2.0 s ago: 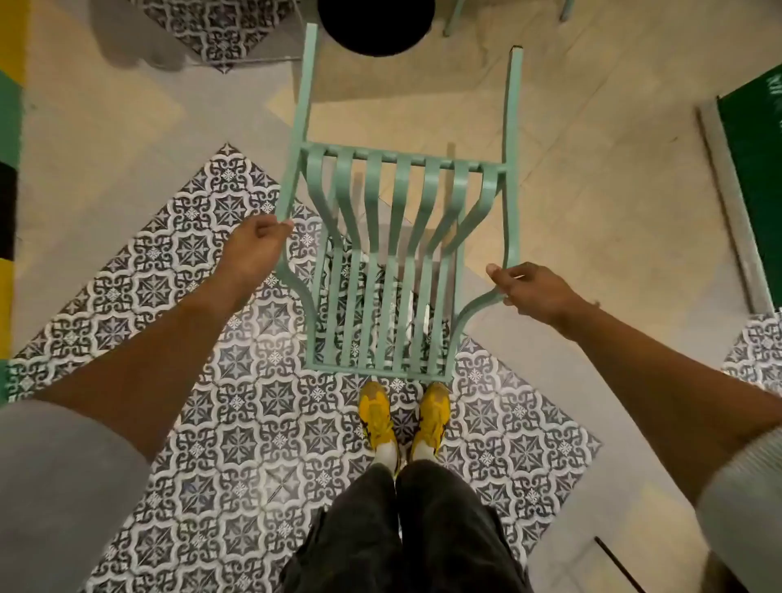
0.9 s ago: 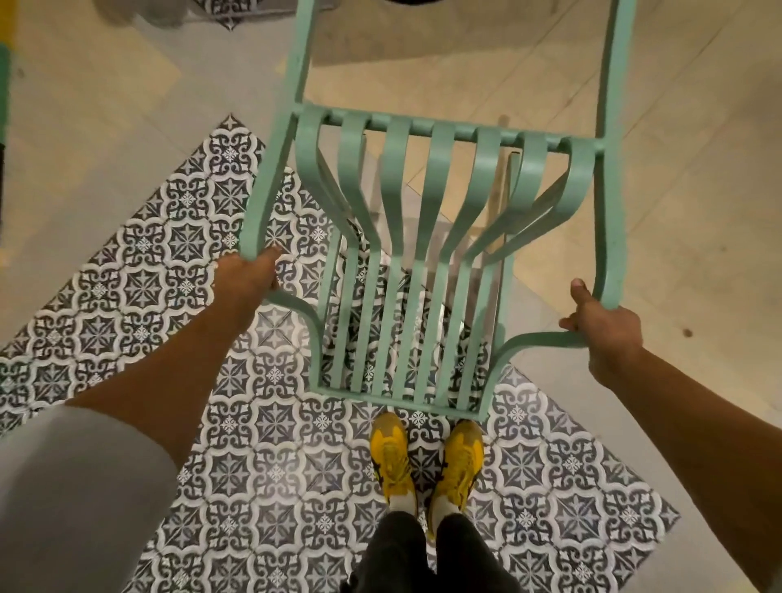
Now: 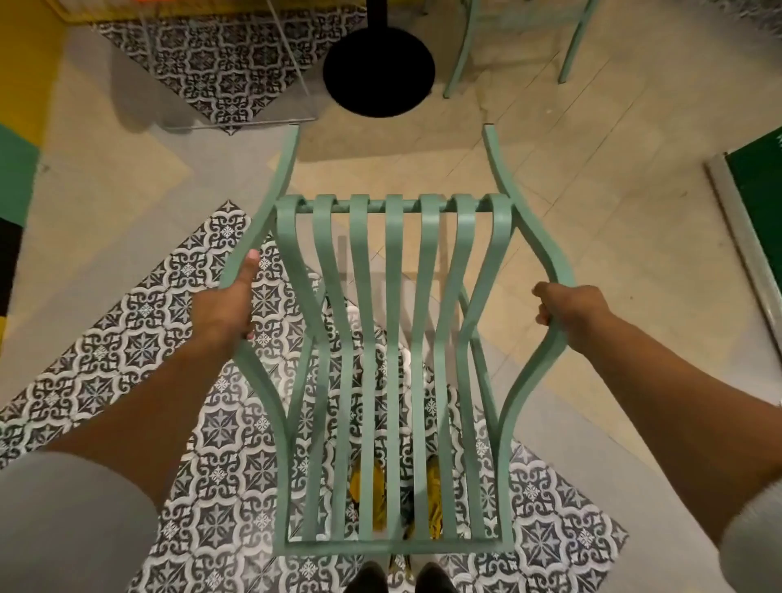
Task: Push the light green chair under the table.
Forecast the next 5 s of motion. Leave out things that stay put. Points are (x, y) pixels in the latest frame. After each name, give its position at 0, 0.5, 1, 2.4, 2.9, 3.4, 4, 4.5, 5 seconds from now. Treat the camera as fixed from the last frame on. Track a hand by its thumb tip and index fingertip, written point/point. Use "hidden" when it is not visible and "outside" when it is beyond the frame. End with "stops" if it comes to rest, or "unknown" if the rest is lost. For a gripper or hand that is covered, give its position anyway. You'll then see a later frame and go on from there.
light green slatted chair: (393, 336) (399, 338) (398, 334) (390, 360) (389, 347) (389, 358) (391, 432) (388, 443) (384, 433)
left hand: (256, 245)/(253, 300) (269, 226)/(264, 263) (255, 253)/(252, 287) (256, 296)/(249, 302) (276, 354)/(272, 378) (265, 375)/(255, 395) (253, 442)/(241, 465) (255, 427)/(236, 443) (244, 451)/(227, 399)
right hand: (534, 287)/(546, 301) (525, 344)/(521, 362) (525, 340)/(530, 351) (514, 415)/(525, 431) (520, 391)/(527, 407) (524, 377)/(536, 392) (540, 447)/(554, 459) (528, 434)/(542, 445) (529, 440)/(547, 427)

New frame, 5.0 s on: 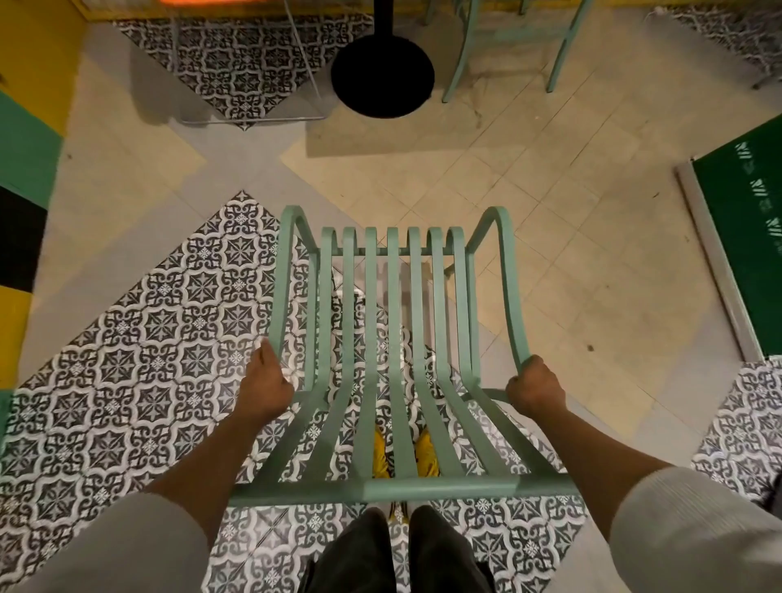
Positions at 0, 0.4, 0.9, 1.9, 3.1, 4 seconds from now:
light green slatted chair: (395, 373) (391, 361) (395, 357) (396, 332) (400, 247) (400, 184)
left hand: (281, 385)/(265, 345) (313, 420)/(316, 426) (366, 517)/(351, 463) (336, 441)/(331, 426) (355, 273)/(351, 265) (360, 156)/(357, 152)
right hand: (512, 380)/(526, 371) (496, 407)/(501, 408) (456, 506)/(479, 468) (485, 438)/(486, 422) (493, 272)/(492, 263) (483, 151)/(481, 146)

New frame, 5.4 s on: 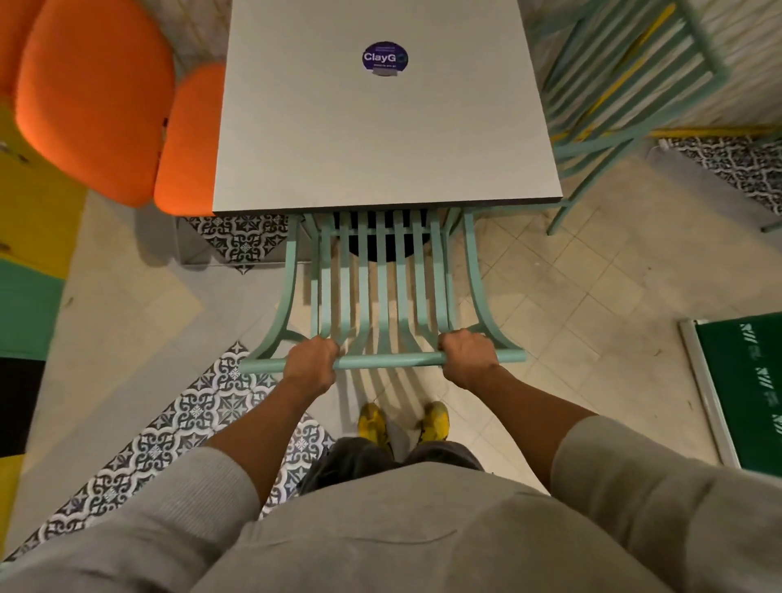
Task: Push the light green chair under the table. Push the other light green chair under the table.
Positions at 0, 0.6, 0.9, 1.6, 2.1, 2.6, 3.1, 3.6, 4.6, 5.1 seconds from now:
light green slatted chair: (382, 303) (385, 301) (389, 298) (455, 288) stops
light green slatted chair: (593, 104) (593, 104) (593, 104) (593, 104) (593, 104) (593, 104) (593, 104) (593, 104) (608, 63) (615, 56)
left hand: (327, 366)/(333, 356) (377, 373)/(362, 340) (419, 381)/(401, 328) (647, 392)/(611, 331) (699, 333)/(651, 298) (752, 250)/(706, 222) outside/(737, 133) (767, 59)/(708, 67) (695, 51)/(676, 56) (692, 60)/(672, 61)
right hand: (449, 361)/(448, 349) (451, 359)/(459, 339) (489, 367)/(500, 334) (694, 427)/(711, 409) (754, 377)/(768, 364) outside outside outside outside outside/(660, 3)

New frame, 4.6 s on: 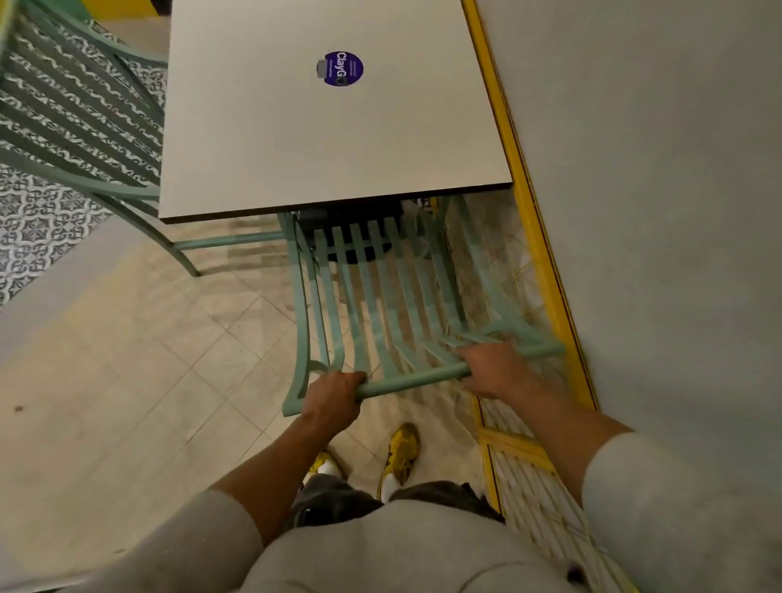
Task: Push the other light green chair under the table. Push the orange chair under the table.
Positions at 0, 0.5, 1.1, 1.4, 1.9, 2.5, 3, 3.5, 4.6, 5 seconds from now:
light green slatted chair: (403, 324) (403, 325) (404, 319) (404, 318) (395, 311) (371, 3) stops
left hand: (360, 389)/(365, 374) (355, 392)/(365, 374) (351, 381)/(361, 360) (352, 381)/(361, 361) (365, 392)/(332, 345) (150, 397)/(132, 373) outside outside outside outside
right hand: (457, 376)/(459, 356) (461, 382)/(459, 360) (456, 370)/(446, 350) (458, 367)/(448, 348) (397, 368)/(414, 317) (188, 376)/(220, 328) outside/(24, 286) outside outside outside

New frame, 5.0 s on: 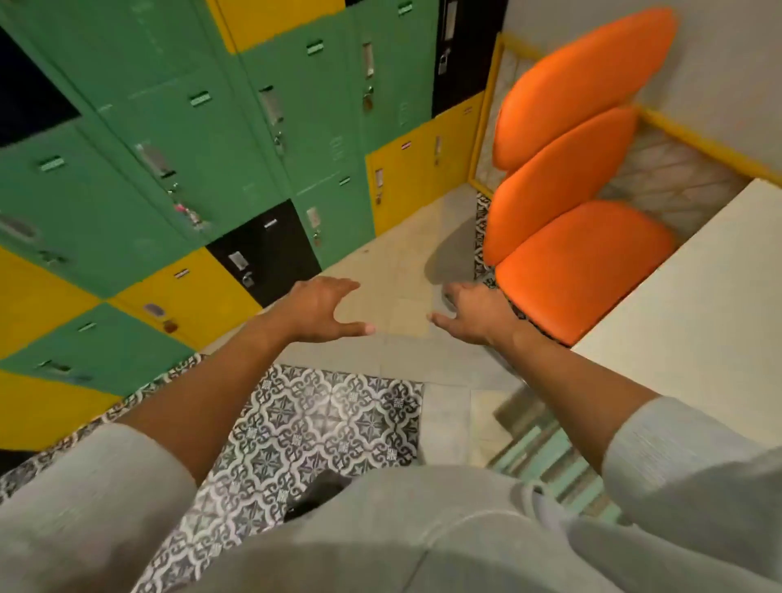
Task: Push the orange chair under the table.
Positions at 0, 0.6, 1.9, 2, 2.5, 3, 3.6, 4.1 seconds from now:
left hand: (373, 327)/(358, 279) (407, 82)/(432, 46) (578, 8)/(615, 43) (584, 14)/(617, 49) (584, 23)/(608, 56) (592, 23)/(615, 56) (594, 23)/(619, 52) (581, 12)/(614, 51)
right hand: (430, 314)/(453, 294) (428, 87)/(473, 87) (566, 11)/(591, 55) (566, 11)/(582, 58) (560, 44)/(553, 81) (567, 44)/(569, 76) (572, 37)/(568, 79) (552, 49)/(566, 76)

